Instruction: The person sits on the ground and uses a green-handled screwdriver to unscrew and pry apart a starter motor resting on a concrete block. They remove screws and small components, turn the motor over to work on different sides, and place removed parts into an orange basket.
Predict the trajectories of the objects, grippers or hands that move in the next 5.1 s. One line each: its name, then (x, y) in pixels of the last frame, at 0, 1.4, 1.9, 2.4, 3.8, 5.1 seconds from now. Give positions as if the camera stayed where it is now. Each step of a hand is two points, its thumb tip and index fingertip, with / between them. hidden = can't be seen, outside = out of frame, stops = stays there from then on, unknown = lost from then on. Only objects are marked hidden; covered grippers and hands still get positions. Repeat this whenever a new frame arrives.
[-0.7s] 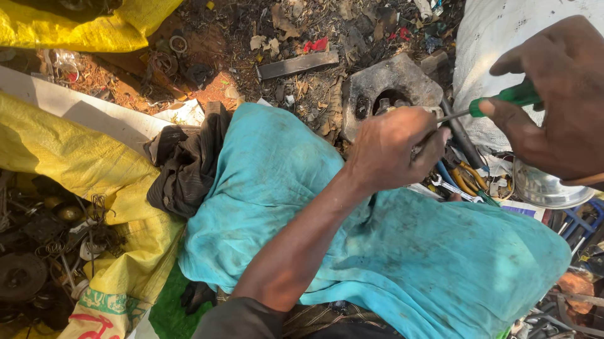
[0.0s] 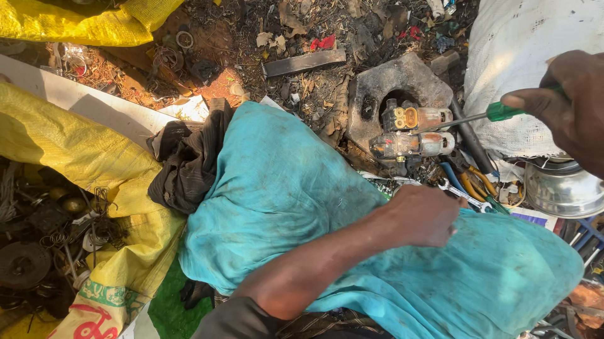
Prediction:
green-handled screwdriver: (496, 112) (509, 123) (484, 109) (473, 122) (473, 111) (574, 97)
small metal motor assembly: (412, 132) (416, 131) (409, 135) (411, 133) (421, 130) (411, 98)
left hand: (447, 218)/(444, 214) (412, 106)/(400, 118) (419, 140)/(414, 128) (423, 142)/(414, 130) (413, 145)/(428, 134) (331, 60)/(336, 67)
right hand: (509, 119)/(500, 106) (454, 123)/(471, 119) (433, 117)/(450, 113) (426, 120)/(440, 120) (503, 101)/(503, 105) (530, 110)/(526, 95)

